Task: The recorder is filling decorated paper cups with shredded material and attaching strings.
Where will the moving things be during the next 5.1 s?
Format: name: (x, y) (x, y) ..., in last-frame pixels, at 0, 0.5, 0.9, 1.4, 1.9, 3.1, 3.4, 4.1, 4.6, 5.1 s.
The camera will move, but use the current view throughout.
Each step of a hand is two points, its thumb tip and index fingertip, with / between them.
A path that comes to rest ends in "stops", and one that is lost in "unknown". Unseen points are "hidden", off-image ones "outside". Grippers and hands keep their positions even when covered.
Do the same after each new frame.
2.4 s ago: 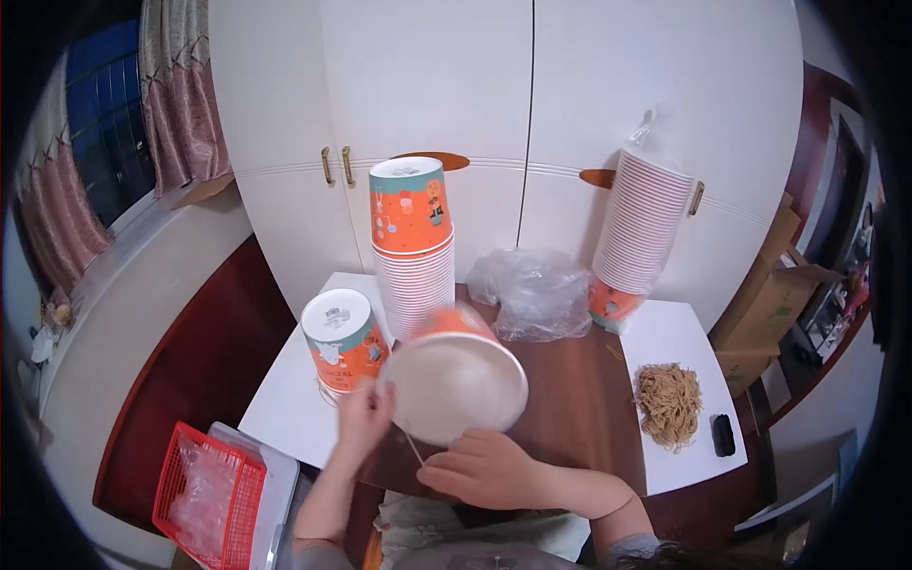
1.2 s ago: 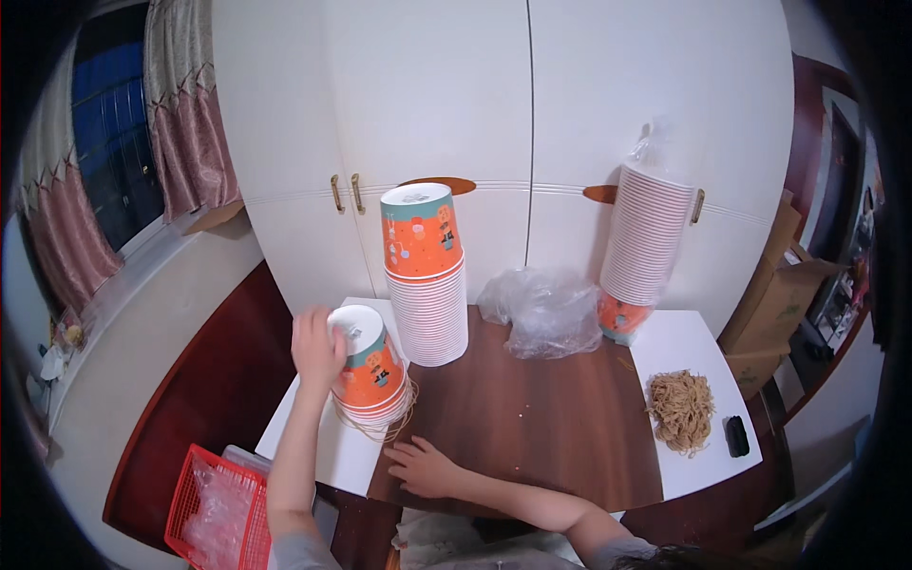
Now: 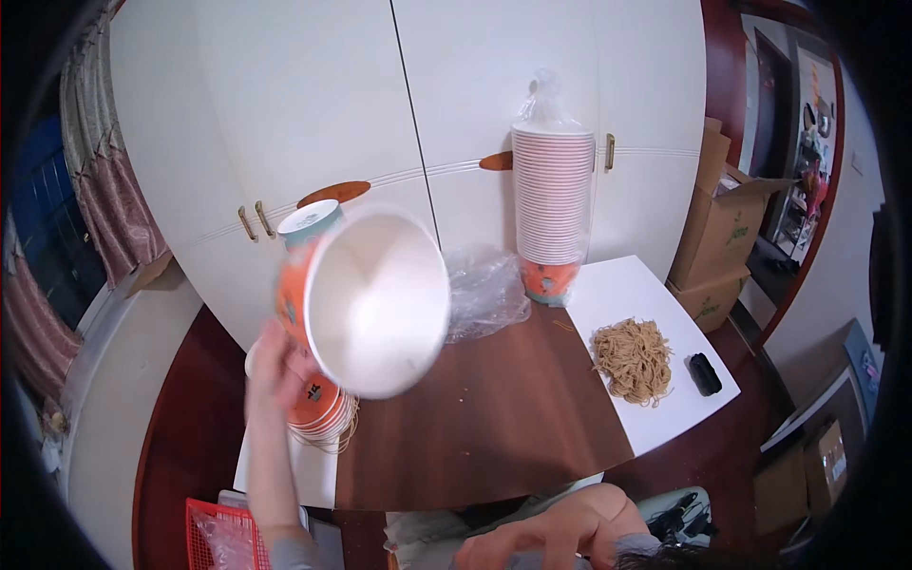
orange paper bucket with white interior: (363, 302) (407, 416) (467, 445) (474, 456) stops
piece of jute twine: hidden hidden hidden hidden hidden (492, 406) (488, 407) (482, 418) (427, 458) (420, 441)
left hand: (241, 334)/(255, 318) (361, 435)/(375, 417) (401, 469)/(413, 457) (416, 470)/(411, 443) (405, 469)/(408, 459) (415, 456)/(418, 442) (414, 461)/(417, 449) (416, 465)/(417, 458) (362, 455)/(361, 459) (416, 442)/(420, 434)
right hand: (643, 544)/outside (512, 499)/(495, 473) (510, 441)/(501, 408) (533, 386)/(526, 375) (597, 339)/(606, 336) (440, 463)/(439, 459) (435, 465)/(434, 461) (431, 465)/(430, 461) (440, 461)/(445, 452) (432, 438)/(424, 439)

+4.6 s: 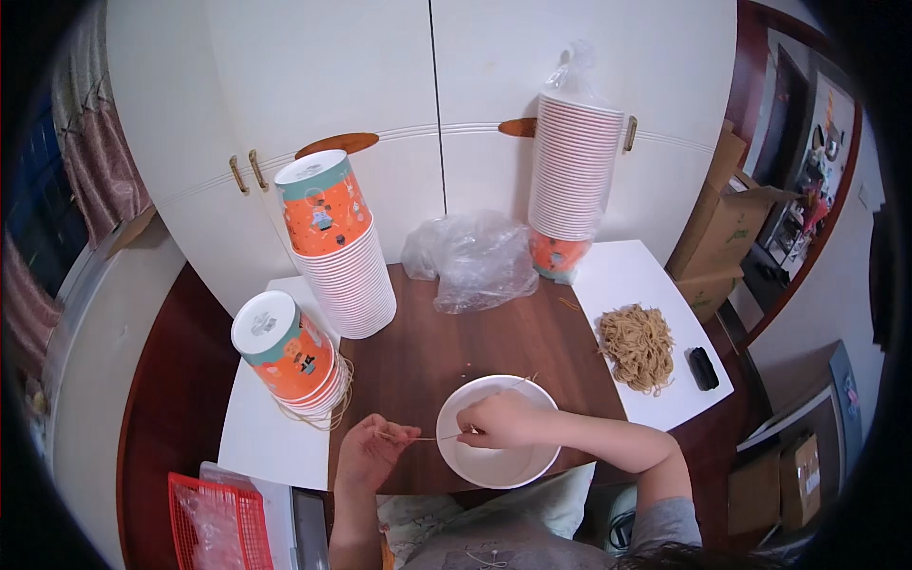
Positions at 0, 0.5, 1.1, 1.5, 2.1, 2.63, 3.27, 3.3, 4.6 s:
piece of jute twine: (450, 436) (446, 418) (441, 421) (431, 427) (433, 425) (434, 420) (433, 419) (433, 419) (434, 429)
left hand: (381, 429)/(379, 435) (440, 419)/(444, 409) (433, 422)/(435, 418) (428, 424)/(423, 418) (421, 429)/(413, 422) (421, 433)/(419, 425) (420, 427)/(420, 418) (421, 426)/(421, 417) (420, 425)/(429, 422)
right hand: (463, 440)/(468, 430) (463, 417)/(454, 418) (456, 425)/(457, 418) (440, 447)/(443, 429) (437, 427)/(438, 406) (439, 427)/(438, 406) (436, 428)/(438, 407) (435, 429)/(438, 407) (438, 437)/(433, 420)

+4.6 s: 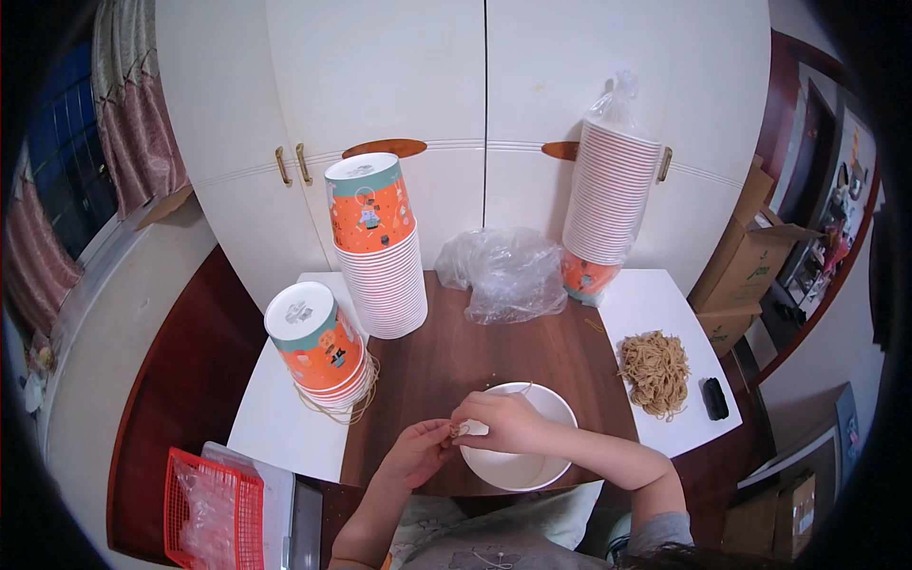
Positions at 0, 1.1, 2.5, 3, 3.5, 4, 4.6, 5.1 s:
orange paper bucket with white interior: (517, 439) (517, 439) (511, 441) (513, 443) (512, 442) (517, 426) (494, 396) (487, 393)
piece of jute twine: (457, 430) (454, 425) (460, 418) (458, 408) (459, 401) (514, 372) (539, 361) (525, 361)
left hand: (443, 426)/(452, 424) (441, 419)/(443, 419) (456, 424)/(454, 416) (452, 438)/(453, 430) (452, 436)/(454, 430) (469, 450)/(465, 430) (464, 413)/(478, 398) (519, 444)/(517, 423)
right hand: (462, 438)/(459, 421) (465, 427)/(465, 421) (459, 409)/(462, 393) (460, 390)/(471, 374) (457, 386)/(467, 369) (543, 344)/(535, 328) (557, 361)/(551, 354) (551, 352)/(545, 351)

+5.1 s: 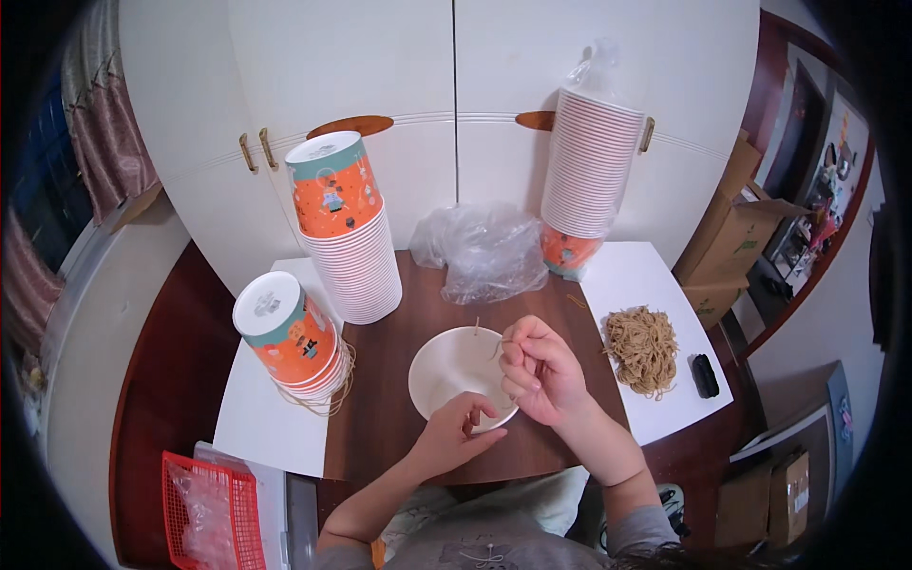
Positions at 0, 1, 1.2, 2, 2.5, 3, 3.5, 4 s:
orange paper bucket with white interior: (463, 380) (469, 379) (467, 381) (494, 400) stops
piece of jute twine: (499, 349) (486, 382) (470, 373) (461, 444) (461, 449) (452, 451) (451, 453) (452, 458)
left hand: (501, 434)/(497, 411) (473, 472)/(473, 465) (453, 441)/(449, 429) (440, 448)/(432, 442) (445, 450)/(433, 443) (447, 454)/(438, 447) stops
right hand: (528, 338)/(520, 338) (496, 466)/(490, 456) (504, 428)/(498, 421) (461, 444)/(459, 437) (457, 448)/(457, 441) (457, 453)/(454, 447) stops

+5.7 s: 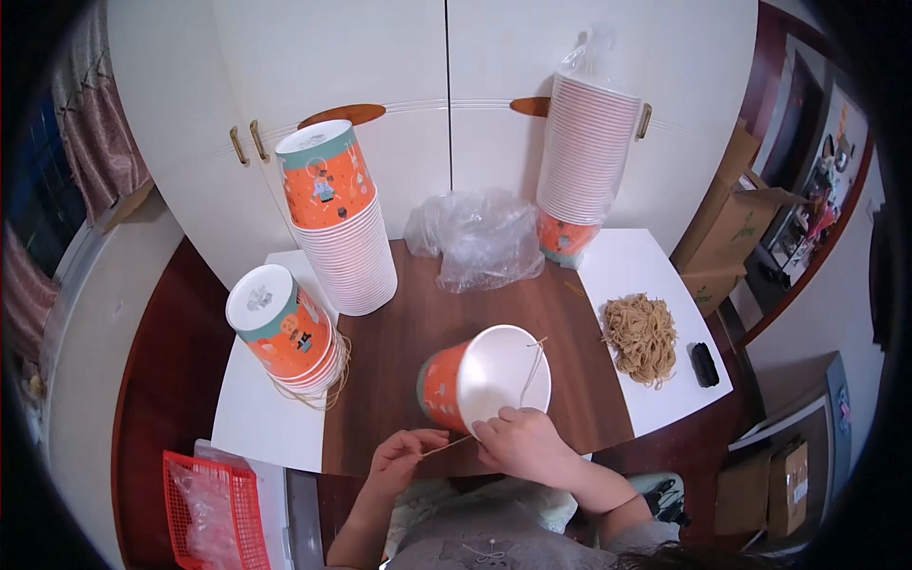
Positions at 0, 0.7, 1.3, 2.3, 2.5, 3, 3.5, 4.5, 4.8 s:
piece of jute twine: (473, 435) (490, 372) (480, 388) (475, 387) (464, 386) (467, 387) (473, 385) stops
left hand: (424, 452)/(422, 454) (457, 424)/(460, 410) (451, 423)/(457, 421) (438, 423)/(429, 419) (449, 439)/(440, 434) (425, 433)/(430, 421) (440, 431)/(443, 419) stops
right hand: (487, 443)/(489, 432) (471, 417)/(463, 403) (484, 427)/(483, 421) (457, 429)/(459, 421) (458, 424)/(463, 418) (457, 427)/(460, 421) stops

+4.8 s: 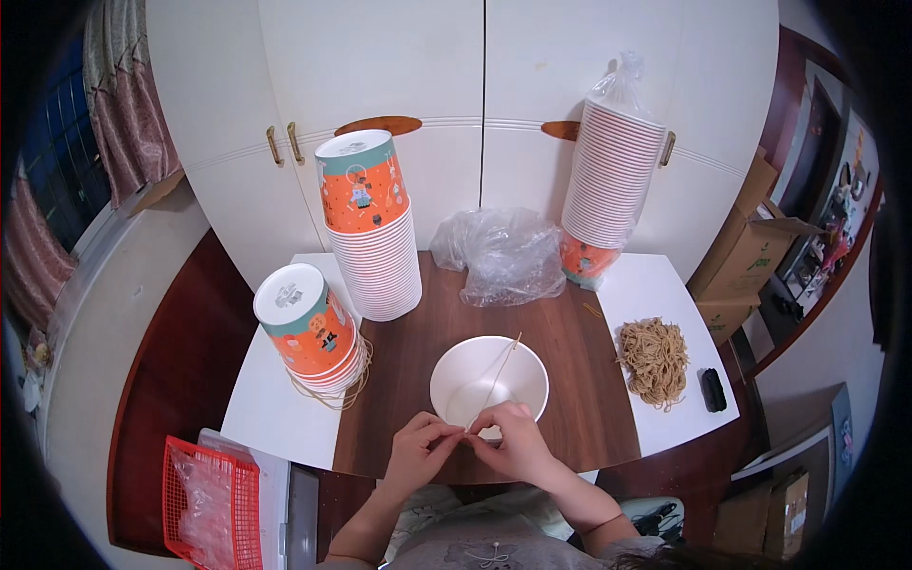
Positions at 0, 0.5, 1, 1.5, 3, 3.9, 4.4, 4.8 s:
right hand: (475, 438)/(478, 427) (474, 439)/(479, 426) (475, 438)/(478, 425) (468, 439)/(464, 406) (474, 430)/(473, 425) stops

